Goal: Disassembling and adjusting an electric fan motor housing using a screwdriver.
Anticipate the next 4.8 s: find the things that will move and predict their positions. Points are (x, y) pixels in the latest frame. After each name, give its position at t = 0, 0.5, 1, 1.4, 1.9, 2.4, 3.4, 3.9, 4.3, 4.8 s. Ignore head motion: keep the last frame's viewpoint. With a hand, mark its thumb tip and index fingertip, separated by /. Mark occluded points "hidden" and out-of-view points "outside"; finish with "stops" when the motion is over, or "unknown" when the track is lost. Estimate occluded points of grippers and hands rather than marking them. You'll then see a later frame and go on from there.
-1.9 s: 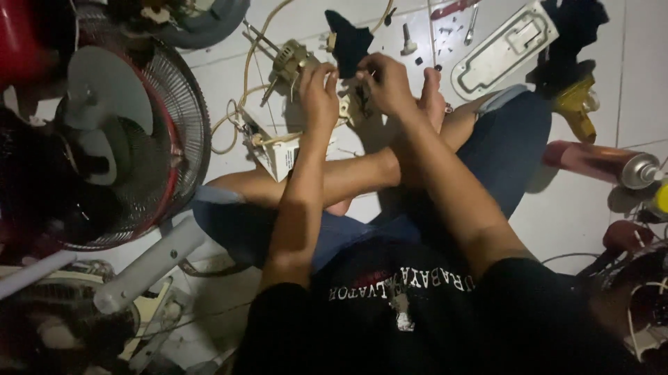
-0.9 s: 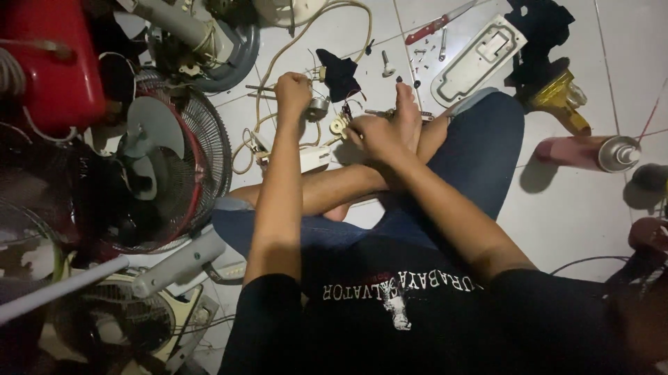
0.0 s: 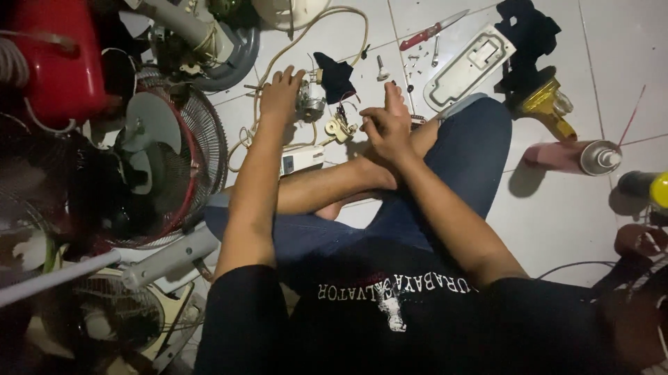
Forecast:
metal fan motor: (301, 96) (295, 87) (285, 85) stops
white plastic fan switch housing: (301, 160) (301, 160) (301, 160) (301, 160) (290, 160) (304, 150) (285, 146) (288, 156) (290, 171) (270, 168)
cream plastic fan neck joint: (337, 129) (337, 129) (337, 129) (337, 129) (337, 129) (337, 129) (343, 100) (293, 67) (236, 71) (258, 81)
left hand: (286, 108)/(300, 70) (286, 101)/(287, 62) (311, 139)/(299, 110) (285, 100)/(287, 104) (323, 148)/(319, 134) (304, 158)/(302, 141) (296, 160)/(302, 120) (300, 158)/(301, 122) (300, 148)/(302, 132) (263, 104)/(299, 101)
right hand: (367, 121)/(365, 115) (367, 122)/(365, 115) (369, 117)/(366, 113) (368, 118)/(365, 113) (367, 114)/(361, 112) (366, 111)/(362, 109) (342, 98)/(345, 85) (293, 83)/(290, 32) (237, 88)/(249, 42) (260, 66)/(276, 79)

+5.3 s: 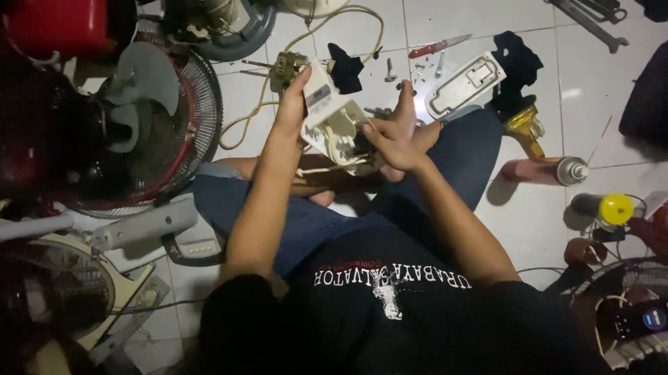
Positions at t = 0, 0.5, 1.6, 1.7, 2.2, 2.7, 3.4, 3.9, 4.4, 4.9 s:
metal fan motor: (286, 73) (286, 73) (286, 73) (286, 73) (286, 73) (286, 73) (286, 73) (286, 73) (286, 73) (321, 93)
white plastic fan switch housing: (334, 120) (346, 113) (178, 104) (164, 89) (221, 102) (236, 112) (243, 126) (252, 129) (255, 113) (255, 113)
cream plastic fan neck joint: hidden hidden (215, 75) (197, 51) hidden hidden (226, 73) stops
left hand: (306, 71)/(324, 77) (302, 98)/(338, 100) (189, 134)/(164, 100) (179, 118)/(154, 74) (229, 109)/(216, 85) (237, 118)/(221, 86) (242, 130)/(213, 100) (261, 138)/(226, 115) (282, 105)/(266, 75) (304, 112)/(302, 97)
right hand: (368, 128)/(361, 138) (372, 113)/(358, 115) (431, 99)/(428, 99) (430, 101)/(430, 98) (430, 105)/(429, 103) (429, 104)/(430, 101) (454, 95)/(451, 89) (555, 145)/(560, 139) (568, 159)/(569, 152) (595, 158)/(614, 148)

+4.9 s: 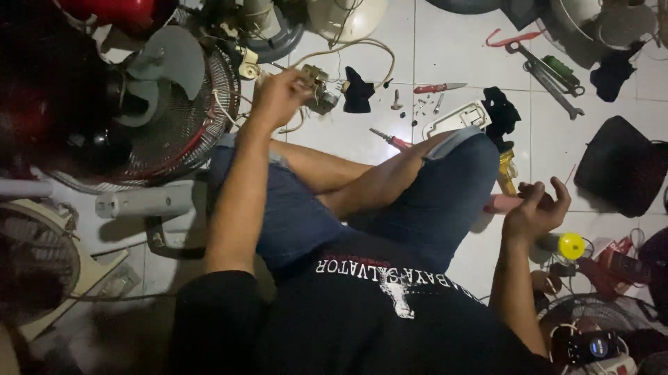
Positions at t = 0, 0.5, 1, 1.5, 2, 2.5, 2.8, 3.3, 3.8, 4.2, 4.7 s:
metal fan motor: (316, 90) (307, 58) (301, 62) (302, 58) (303, 62) (307, 65) (306, 64) (310, 65) (299, 66) (301, 64) (312, 58)
small black cloth: (357, 92) (357, 92) (348, 71) (318, 111) (324, 102) (334, 89) (321, 88) (328, 113) (349, 112) stops
left hand: (309, 96)/(309, 83) (323, 82)/(317, 67) (297, 65)/(299, 49) (295, 47)/(293, 31) (299, 57)/(297, 38) (295, 78)/(293, 39) (296, 82)/(290, 43) (298, 81)/(289, 45) (307, 92)/(281, 83) (304, 77)/(290, 73) (310, 64)/(299, 58)
right hand: (540, 184)/(554, 178) (511, 126)/(529, 106) (351, 96)/(352, 71) (322, 126)/(313, 115) (325, 125)/(323, 113) (335, 94)/(334, 86) (315, 107)/(309, 98) (336, 129)/(332, 126) (371, 113)/(367, 97) (369, 112)/(365, 95) (371, 115)/(366, 108)

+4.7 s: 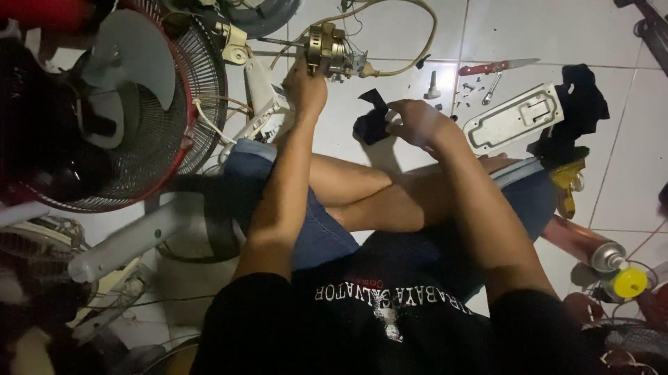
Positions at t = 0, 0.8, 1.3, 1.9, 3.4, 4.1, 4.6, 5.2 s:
metal fan motor: (327, 50) (330, 52) (331, 51) (332, 49) (359, 64) (341, 70) (343, 70) (357, 70)
small black cloth: (372, 119) (372, 119) (375, 115) (374, 102) (357, 107) (342, 105) (345, 103) (354, 94)
large black rag: (577, 106) (577, 106) (577, 106) (577, 106) (577, 106) (549, 109) (557, 116) (652, 118)
left hand: (324, 63)/(312, 54) (328, 80)/(332, 84) (318, 85)/(330, 81) (323, 83)/(332, 88) (353, 99)/(346, 99) (333, 99)/(338, 103) (340, 98)/(342, 100) (354, 99)/(344, 110)
right hand: (395, 130)/(390, 119) (398, 130)/(393, 113) (397, 128)/(401, 118) (392, 110)/(384, 100) (359, 116)/(357, 108) (561, 121)/(575, 88) (597, 114)/(603, 104) outside

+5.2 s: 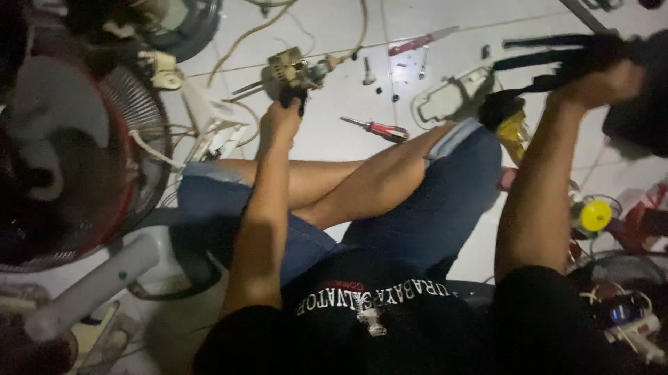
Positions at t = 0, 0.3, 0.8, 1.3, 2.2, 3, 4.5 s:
metal fan motor: (291, 73) (287, 71) (287, 64) (278, 68) (279, 58) (284, 71) (280, 62)
large black rag: (579, 57) (586, 73) (275, 113) (287, 125) (286, 118) (298, 135) (296, 128)
left hand: (295, 102)/(290, 115) (283, 96)/(292, 104) (285, 98)/(287, 99) (280, 90)/(280, 101) (284, 81)/(289, 95) (290, 90)/(289, 103) (251, 73)/(278, 91)
right hand: (626, 63)/(614, 49) (554, 67)/(574, 43) (288, 101)/(292, 86) (286, 90)/(298, 88) (288, 84)/(290, 96) (298, 116)/(304, 116) (297, 110)/(298, 90)

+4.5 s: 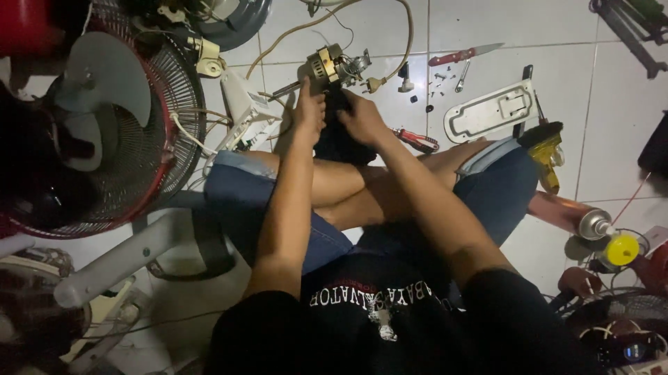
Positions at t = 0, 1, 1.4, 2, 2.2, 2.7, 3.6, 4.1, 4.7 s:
metal fan motor: (329, 67) (335, 63) (336, 51) (325, 58) (324, 60) (325, 59) (327, 60) (325, 58) (337, 67)
large black rag: (340, 130) (343, 132) (340, 116) (340, 116) (342, 114) (342, 117) (345, 135) (347, 140) (361, 137)
red-handled screwdriver: (414, 140) (414, 140) (414, 140) (414, 140) (414, 140) (414, 140) (414, 140) (414, 140) (401, 129)
left hand: (302, 74)/(321, 94) (319, 119)/(315, 120) (323, 95)/(330, 97) (320, 98)/(333, 95) (321, 94)/(337, 92) (316, 93)/(330, 91) (326, 99)/(333, 96) (317, 97)/(325, 97) (316, 100)/(315, 90)
right hand: (340, 114)/(343, 95) (336, 87)/(335, 106) (345, 78)/(340, 96) (336, 87)/(338, 102) (335, 89)/(336, 102) (333, 89)/(336, 100) (360, 137)/(366, 142) (364, 144)/(369, 128) (415, 142)/(415, 137)

